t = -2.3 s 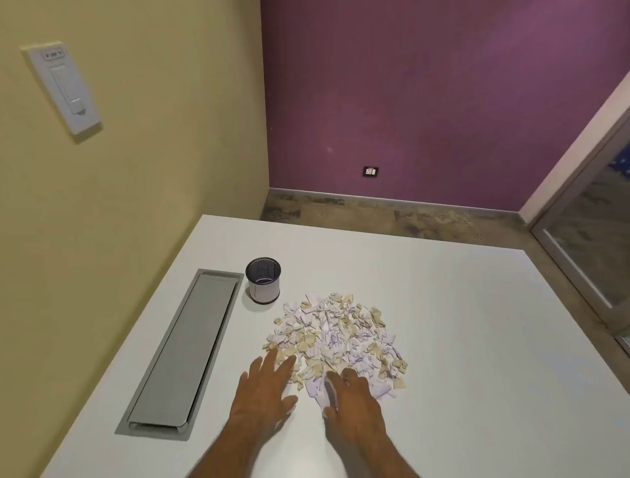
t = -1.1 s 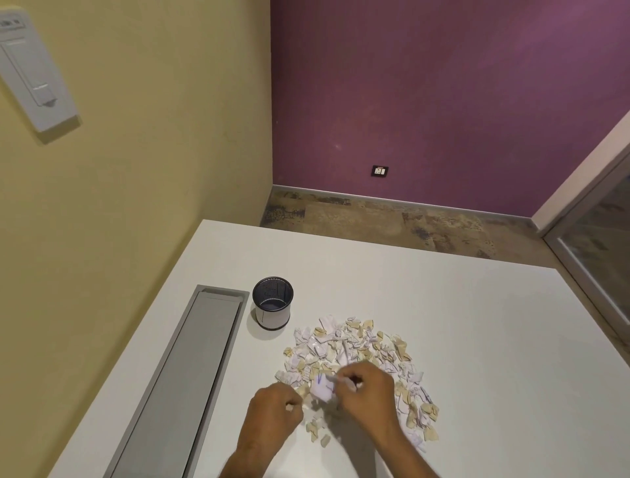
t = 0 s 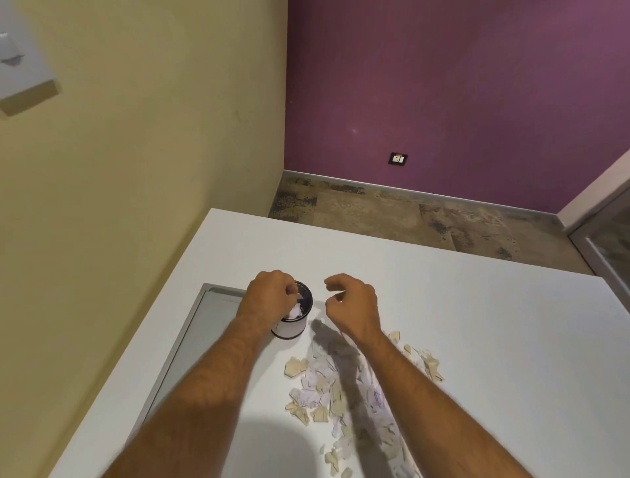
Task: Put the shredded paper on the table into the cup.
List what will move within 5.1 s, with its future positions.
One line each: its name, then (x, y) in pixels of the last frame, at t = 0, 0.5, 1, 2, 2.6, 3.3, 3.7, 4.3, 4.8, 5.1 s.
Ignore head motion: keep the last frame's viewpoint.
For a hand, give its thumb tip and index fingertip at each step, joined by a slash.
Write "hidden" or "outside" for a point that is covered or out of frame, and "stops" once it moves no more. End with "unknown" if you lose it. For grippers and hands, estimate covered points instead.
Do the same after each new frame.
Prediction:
bunch of paper scraps: hidden (322, 349) (318, 374) (301, 288) hidden hidden hidden hidden hidden hidden
bunch of paper scraps: hidden hidden (303, 385) (280, 307) (296, 306) hidden hidden hidden hidden hidden
bunch of paper scraps: hidden hidden hidden hidden hidden (339, 399) (335, 428) (329, 314) (292, 300) hidden
bunch of paper scraps: hidden hidden hidden hidden hidden (320, 400) (317, 403) (313, 395) (287, 337) (290, 301)
left hand: (293, 297)/(295, 296) (320, 367)/(314, 346) (309, 392)/(303, 375) (282, 301)/(279, 291) (297, 298)/(291, 275) (320, 406)/(323, 384) (313, 399)/(314, 393) (310, 398)/(314, 394) (287, 342)/(287, 328) (282, 306)/(284, 294)
right hand: (334, 305)/(326, 286) (333, 368)/(322, 338) (333, 370)/(327, 369) (301, 293)/(294, 278) (334, 347)/(329, 324) (338, 456)/(326, 414) (343, 429)/(332, 419) (334, 320)/(333, 315) (302, 308)/(296, 289) (326, 305)/(315, 291)

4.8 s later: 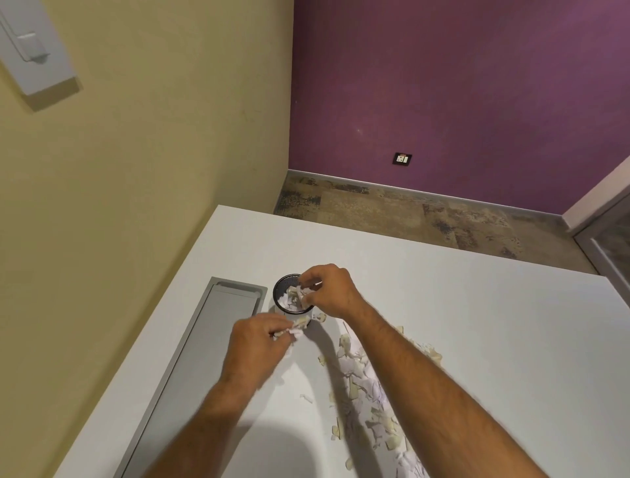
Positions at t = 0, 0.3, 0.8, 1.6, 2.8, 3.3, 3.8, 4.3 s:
bunch of paper scraps: (293, 328) (296, 294) (305, 298) hidden hidden hidden hidden hidden
bunch of paper scraps: hidden hidden hidden (370, 429) (344, 318) (303, 291) hidden hidden
bunch of paper scraps: hidden hidden hidden (351, 424) (315, 375) (277, 311) (305, 293) hidden
left hand: (293, 333)/(293, 319) (288, 299)/(290, 288) (312, 307)/(315, 290) (354, 436)/(351, 409) (315, 383)/(318, 380) (283, 317)/(284, 313) (302, 292)/(298, 287) (364, 412)/(364, 370)
right hand: (307, 301)/(302, 283) (331, 299)/(320, 285) (366, 376)/(363, 355) (370, 436)/(359, 421) (337, 316)/(337, 313) (313, 298)/(299, 271) (331, 316)/(328, 288) (396, 418)/(403, 403)

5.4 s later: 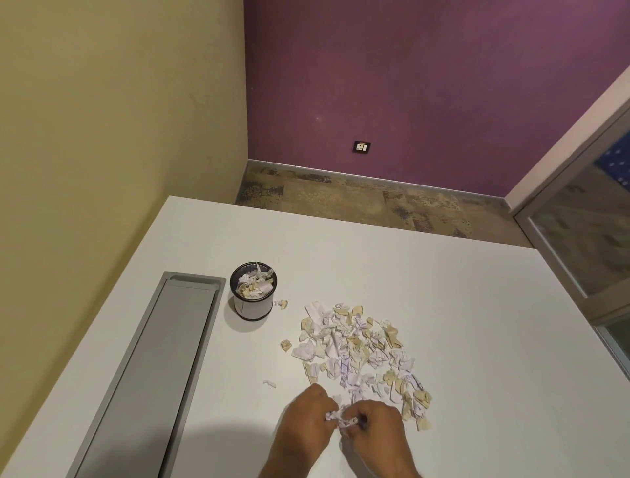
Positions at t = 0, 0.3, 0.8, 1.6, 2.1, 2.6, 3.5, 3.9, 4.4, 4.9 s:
bunch of paper scraps: (348, 421) (344, 372) (263, 266) hidden hidden hidden hidden hidden hidden hidden
bunch of paper scraps: (332, 416) (318, 397) (271, 336) (257, 276) hidden hidden hidden hidden hidden hidden
bunch of paper scraps: hidden hidden hidden hidden hidden (346, 394) (298, 274) (246, 283) hidden hidden
bunch of paper scraps: hidden hidden hidden hidden hidden (320, 383) (282, 369) (242, 318) (207, 306) (211, 278)
left hand: (334, 414)/(334, 408) (319, 398)/(318, 395) (275, 338)/(272, 330) (250, 280)/(250, 262) (321, 356)/(319, 322) (318, 384)/(315, 371) (281, 370)/(292, 356) (245, 324)/(251, 307) (211, 313)/(213, 296) (220, 282)/(220, 264)
right hand: (348, 430)/(340, 428) (337, 382)/(335, 373) (261, 270)/(257, 262) (317, 307)/(310, 288) (349, 401)/(347, 373) (344, 401)/(340, 393) (286, 284)/(283, 279) (256, 286)/(250, 283) (248, 289)/(255, 293) (254, 279)/(241, 281)

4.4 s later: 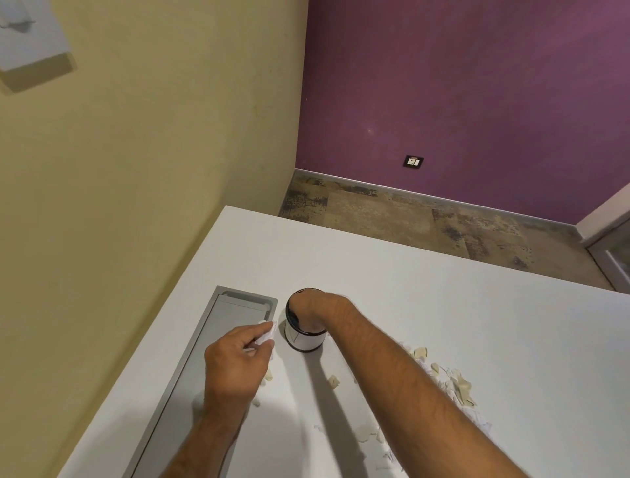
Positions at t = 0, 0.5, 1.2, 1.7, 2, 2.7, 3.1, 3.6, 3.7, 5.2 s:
bunch of paper scraps: (264, 335) (271, 306) (324, 313) hidden hidden hidden hidden hidden hidden hidden
bunch of paper scraps: hidden hidden hidden hidden hidden (386, 466) (379, 377) (317, 303) (318, 303) hidden
bunch of paper scraps: hidden hidden hidden hidden hidden (360, 459) (335, 398) (309, 301) (311, 294) hidden
left hand: (267, 343)/(271, 325) (280, 311)/(282, 291) (320, 311)/(326, 311) outside/(357, 383) outside/(374, 448) (358, 458)/(364, 459) (340, 403)/(335, 394) (312, 303)/(312, 297) (314, 298)/(314, 292) outside/(428, 423)
right hand: (304, 317)/(309, 321) (312, 308)/(297, 307) (408, 381)/(397, 367) outside/(383, 427) outside/(375, 443) (383, 470)/(375, 462) (370, 379)/(372, 372) (317, 315)/(313, 294) (323, 313)/(317, 290) outside/(436, 462)

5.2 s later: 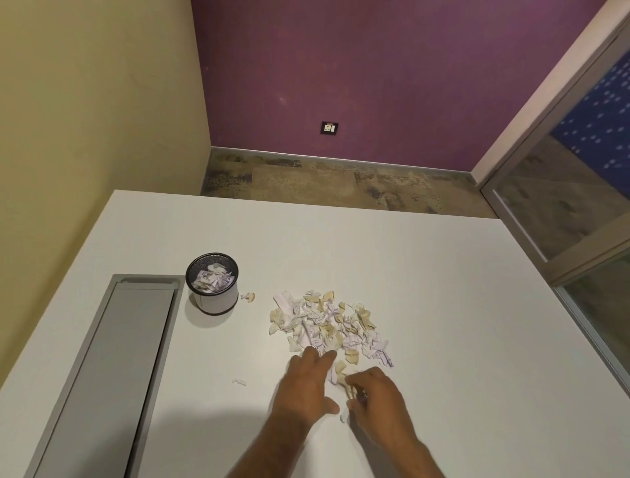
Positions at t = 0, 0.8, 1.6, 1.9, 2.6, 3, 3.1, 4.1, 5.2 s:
bunch of paper scraps: (348, 385) (335, 352) (214, 270) hidden hidden hidden hidden hidden hidden
bunch of paper scraps: (333, 376) (298, 373) (188, 273) (214, 267) hidden hidden hidden hidden hidden
bunch of paper scraps: hidden hidden hidden hidden (320, 344) (323, 348) (324, 350) (203, 269) hidden
bunch of paper scraps: hidden hidden hidden hidden (283, 319) (282, 335) (279, 338) (222, 310) (228, 279)
left hand: (336, 405)/(334, 351) (295, 383)/(303, 377) (187, 283)/(186, 274) (200, 276)/(206, 268) (286, 330)/(288, 298) (276, 337)/(275, 336) (272, 339)/(273, 340) (226, 316)/(222, 303) (212, 278)/(212, 270)
right hand: (350, 400)/(342, 379) (331, 367)/(332, 368) (223, 279)/(207, 255) (243, 278)/(236, 245) (324, 353)/(318, 344) (331, 353)/(322, 350) (332, 355)/(324, 351) (211, 271)/(201, 263) (309, 291)/(303, 284)

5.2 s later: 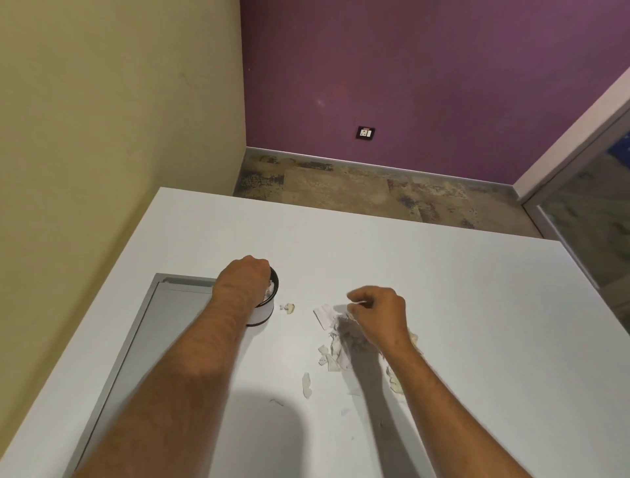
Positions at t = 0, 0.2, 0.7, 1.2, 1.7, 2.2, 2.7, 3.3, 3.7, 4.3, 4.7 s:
bunch of paper scraps: hidden hidden (334, 357) (345, 372) (377, 403) (366, 397) (376, 379) (373, 375) (339, 307) (254, 283) hidden
bunch of paper scraps: hidden hidden hidden hidden (307, 378) (341, 386) (363, 389) (339, 380) (308, 377) (264, 327) (260, 283)
left hand: (254, 286)/(254, 277) (253, 285)/(255, 279) (259, 286)/(258, 276) (284, 293)/(294, 274) (307, 397)/(314, 356) (342, 414)/(343, 362) (366, 400)/(362, 365) (337, 377)/(335, 369) (314, 373)/(313, 371) (257, 333)/(263, 318) (252, 284)/(257, 273)
right hand: (356, 309)/(349, 300) (365, 339)/(359, 334) (333, 364)/(334, 365) (356, 374)/(348, 381) (382, 411)/(373, 396) (363, 419)/(366, 388) (378, 393)/(372, 350) (374, 383)/(368, 378) (331, 310)/(334, 302) (262, 291)/(253, 269) (333, 305)/(330, 286)

